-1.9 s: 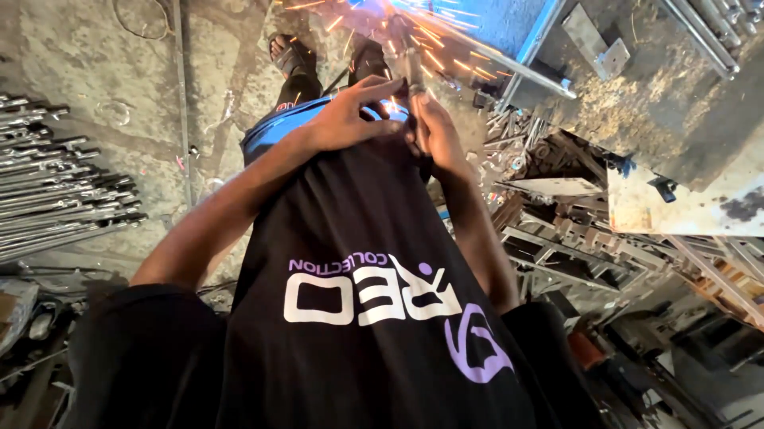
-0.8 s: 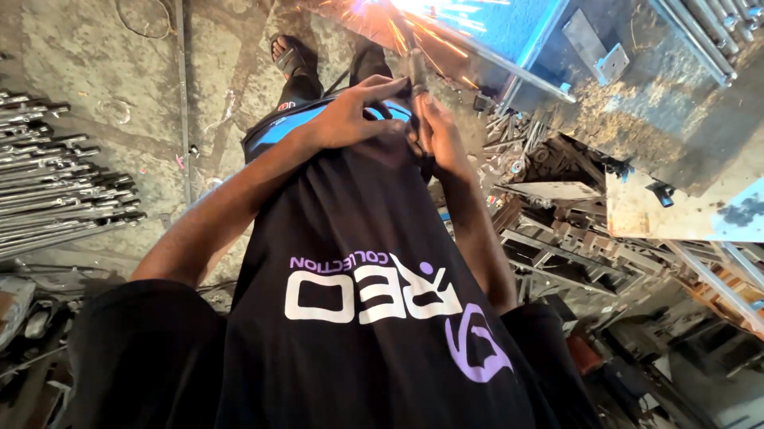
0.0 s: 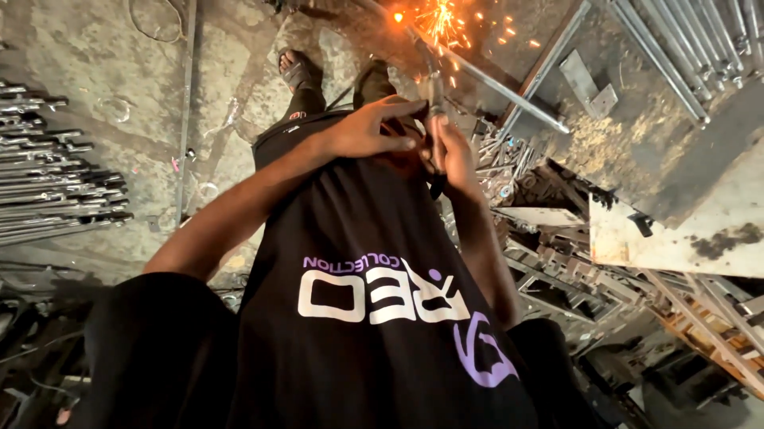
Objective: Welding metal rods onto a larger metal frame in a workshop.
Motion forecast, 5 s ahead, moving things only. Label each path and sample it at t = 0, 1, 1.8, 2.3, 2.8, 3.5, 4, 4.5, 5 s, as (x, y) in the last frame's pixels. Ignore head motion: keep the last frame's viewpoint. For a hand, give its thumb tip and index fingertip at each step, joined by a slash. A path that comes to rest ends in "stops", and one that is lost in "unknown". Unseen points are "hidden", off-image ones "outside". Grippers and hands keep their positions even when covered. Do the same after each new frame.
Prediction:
MIG welding torch: (434, 93) (429, 89) (387, 59) (387, 56) (387, 60) (386, 58) (392, 61) (385, 66) (386, 56)
left hand: (409, 147)/(426, 101) (406, 147)/(419, 100) (375, 125)/(374, 72) (373, 122)/(375, 70) (373, 126)/(374, 71) (373, 125)/(374, 72) (374, 124)/(374, 72) (374, 127)/(372, 75) (371, 122)/(375, 68)
right hand: (446, 118)/(432, 132) (440, 115)/(426, 132) (406, 85)/(400, 100) (407, 82)/(395, 85) (404, 85)/(395, 98) (405, 85)/(398, 102) (410, 86)/(399, 98) (400, 88)/(389, 97) (406, 80)/(395, 93)

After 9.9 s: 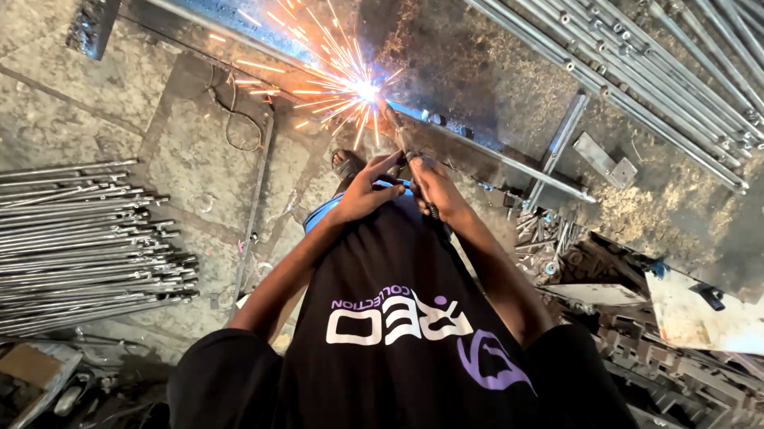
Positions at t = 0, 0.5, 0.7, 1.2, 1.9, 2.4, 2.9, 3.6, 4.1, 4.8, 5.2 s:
right hand: (419, 159)/(416, 176) (422, 160)/(411, 165) (419, 159)/(413, 177) (420, 160)/(413, 171) (417, 159)/(408, 169) (417, 155)/(407, 162) (419, 155)/(412, 166) (419, 152)/(408, 165) (423, 157)/(414, 160) (420, 153)/(411, 163) (416, 150)/(411, 170)

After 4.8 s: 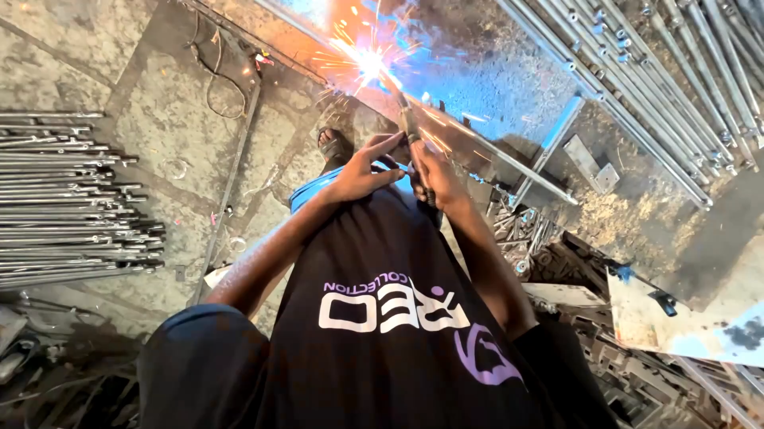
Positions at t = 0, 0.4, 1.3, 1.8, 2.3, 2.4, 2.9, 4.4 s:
MIG welding torch: (409, 124) (408, 123) (410, 125) (420, 116) (366, 118) (352, 114) (342, 102) hidden
left hand: (399, 175)/(404, 133) (399, 174)/(403, 132) (399, 174)/(402, 131) (400, 166)/(410, 122) (353, 179)/(351, 128) (338, 176)/(336, 123) (324, 158)/(319, 107) unknown
right hand: (425, 144)/(414, 154) (422, 141)/(413, 161) (422, 143)/(414, 152) (433, 137)/(422, 155) (388, 138)/(370, 153) (370, 132)/(349, 129) (362, 126)/(349, 132) unknown

